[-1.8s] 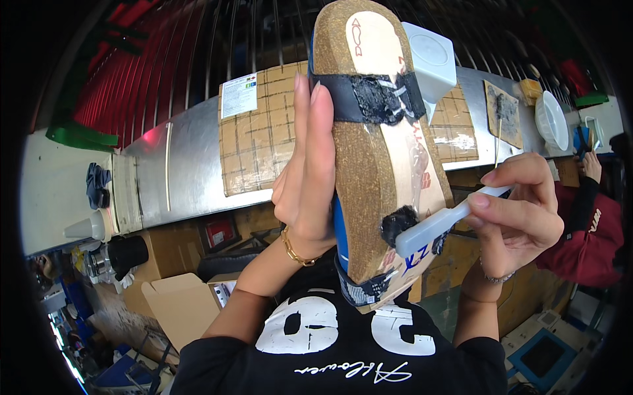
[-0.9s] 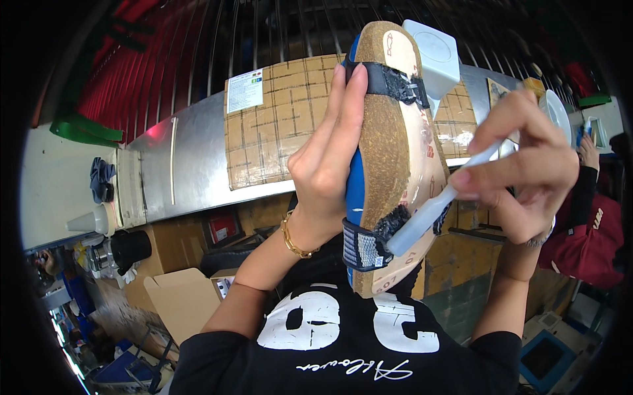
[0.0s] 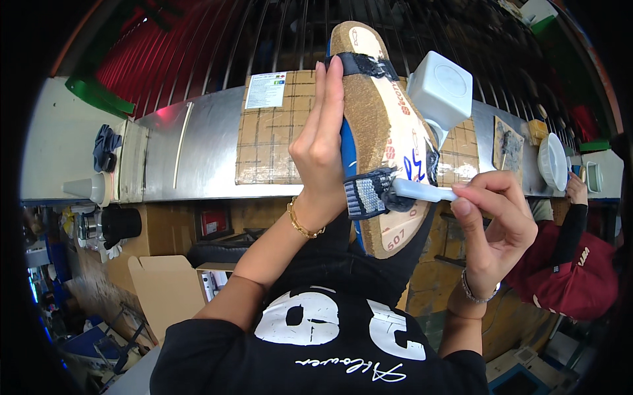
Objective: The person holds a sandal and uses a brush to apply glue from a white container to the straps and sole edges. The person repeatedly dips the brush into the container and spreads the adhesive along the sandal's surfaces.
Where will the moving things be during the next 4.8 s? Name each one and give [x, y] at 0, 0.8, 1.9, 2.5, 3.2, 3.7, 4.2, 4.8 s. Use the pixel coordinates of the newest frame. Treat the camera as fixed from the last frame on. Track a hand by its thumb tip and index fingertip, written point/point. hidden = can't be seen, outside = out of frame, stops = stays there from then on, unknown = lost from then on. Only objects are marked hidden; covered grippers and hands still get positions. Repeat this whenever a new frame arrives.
cork-soled sandal with dark straps on a blue last: [384, 143] [392, 142] [396, 153] [367, 129] [359, 131] [348, 142] [345, 160] [305, 132]
white-handled glue brush: [440, 194] [452, 186] [441, 235] [430, 228] [398, 250] [402, 207] [415, 226] [474, 143]
left hand: [382, 115]/[334, 54] [385, 113]/[345, 47] [391, 115]/[356, 49] [362, 90]/[302, 36] [355, 104]/[309, 50] [350, 115]/[327, 63] [358, 121]/[345, 78] [308, 157]/[301, 106]
right hand: [451, 200]/[457, 181] [457, 190]/[476, 174] [460, 227]/[463, 193] [434, 242]/[444, 229] [416, 248]/[409, 240] [418, 216]/[424, 203] [422, 223]/[433, 206] [481, 160]/[480, 153]

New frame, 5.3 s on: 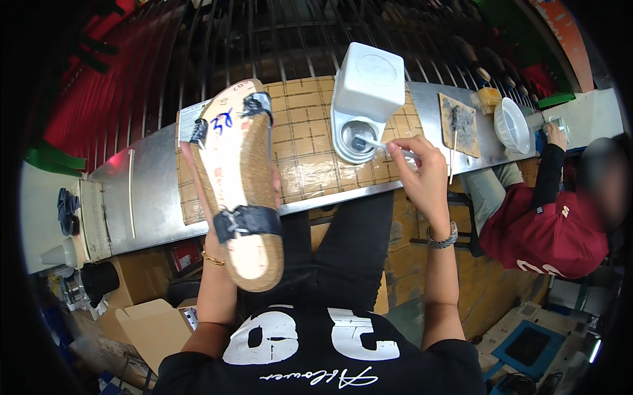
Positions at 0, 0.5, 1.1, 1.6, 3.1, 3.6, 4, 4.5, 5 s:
cork-soled sandal with dark straps on a blue last: [237, 183] [310, 187] [331, 190] [330, 194] [311, 186] [315, 185] [322, 197] [311, 208] [306, 198]
white-handled glue brush: [384, 147] [403, 155] [395, 165] [399, 178] [367, 176] [378, 174] [384, 155] [373, 187] [375, 236]
left hand: [178, 147]/[266, 125] [240, 155]/[325, 141] [274, 200]/[337, 171] [275, 199]/[333, 177] [208, 149]/[332, 121] [231, 176]/[342, 145] [224, 144]/[338, 120] [199, 137]/[343, 107] [190, 134]/[321, 103]
right hand: [391, 146]/[392, 146] [415, 167]/[424, 146] [411, 183]/[425, 167] [413, 187]/[422, 171] [383, 192]/[390, 169] [404, 207]/[410, 189] [393, 162]/[401, 139] [395, 191]/[391, 171] [397, 244]/[388, 216]

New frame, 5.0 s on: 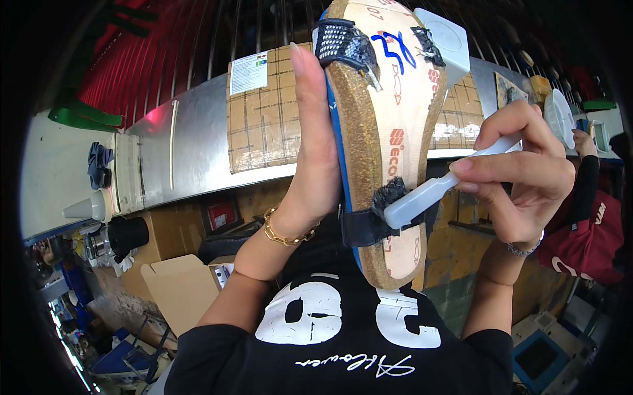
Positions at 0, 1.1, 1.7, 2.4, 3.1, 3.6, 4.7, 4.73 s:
cork-soled sandal with dark straps on a blue last: [382, 133] [352, 118] [288, 88] [300, 94] [342, 109] [343, 108] [231, 192] [231, 192]
white-handled glue brush: [445, 184] [412, 99] [433, 165] [413, 218] [412, 238] [403, 198] [414, 159] [414, 158]
left hand: [271, 47]/[395, 50] [226, 67]/[348, 27] [224, 105]/[187, 72] [208, 80]/[237, 31] [242, 28]/[349, 19] [268, 25]/[356, 27] [160, 188]/[209, 63] [161, 190]/[208, 65]
right hand: [464, 196]/[461, 161] [439, 108]/[436, 81] [439, 176]/[446, 157] [434, 205]/[425, 189] [429, 213]/[423, 208] [435, 210]/[423, 197] [431, 185]/[444, 163] [431, 184]/[445, 163]

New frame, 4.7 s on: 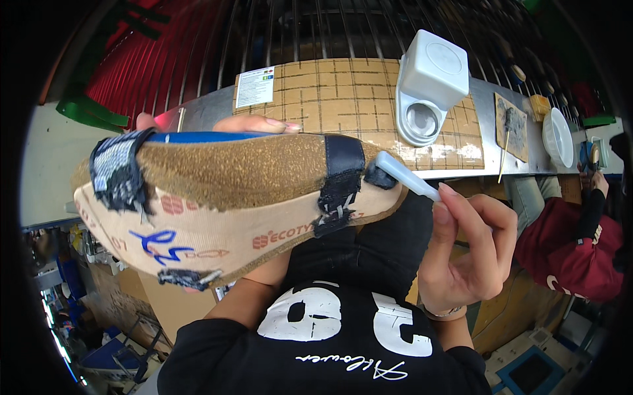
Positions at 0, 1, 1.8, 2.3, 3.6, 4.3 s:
cork-soled sandal with dark straps on a blue last: [237, 202] [264, 126] [328, 123] [320, 20] [337, 5] [337, 5]
white-handled glue brush: [413, 182] [414, 193] [379, 130] [475, 137] [451, 125] [459, 128]
left hand: [169, 193]/[223, 77] [192, 159]/[222, 87] [251, 87]/[344, 74] [302, 12]/[337, 15] [340, 39]/[341, 47] [332, 42]/[328, 50]
right hand: [428, 207]/[442, 187] [425, 201]/[433, 185] [411, 136]/[395, 122] [470, 152]/[471, 142] [459, 134]/[461, 128] [288, 123]/[290, 105]

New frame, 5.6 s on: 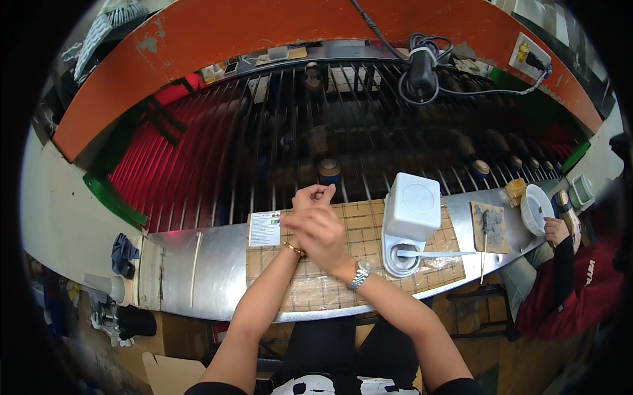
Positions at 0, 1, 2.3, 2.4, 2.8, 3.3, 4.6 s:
left hand: [331, 186]/[327, 197] [325, 180]/[326, 172] [322, 178]/[324, 175] [322, 178]/[325, 175] [322, 179]/[323, 177] [322, 179]/[322, 175] [319, 177]/[319, 173]
right hand: [293, 227]/[283, 218] [346, 180]/[339, 165] [343, 181]/[335, 166] stops

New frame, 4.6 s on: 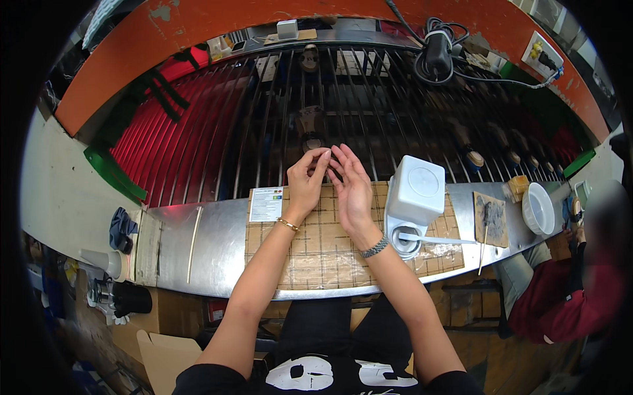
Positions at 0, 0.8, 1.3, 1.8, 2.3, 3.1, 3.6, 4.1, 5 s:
left hand: [327, 155]/[327, 151] [347, 169]/[346, 169] [355, 174]/[355, 174] [356, 173]/[357, 174] [354, 170]/[355, 172] [199, 209]/[190, 206] [161, 266]/[155, 274] [162, 262]/[156, 268] [152, 248]/[145, 224]
right hand: [350, 158]/[341, 145] [374, 334]/[371, 328] [425, 326]/[424, 324] [407, 324]/[404, 323] [406, 330]/[401, 330] [348, 292]/[345, 287] [347, 294]/[342, 290] [345, 296]/[341, 291] [337, 304]/[334, 298]

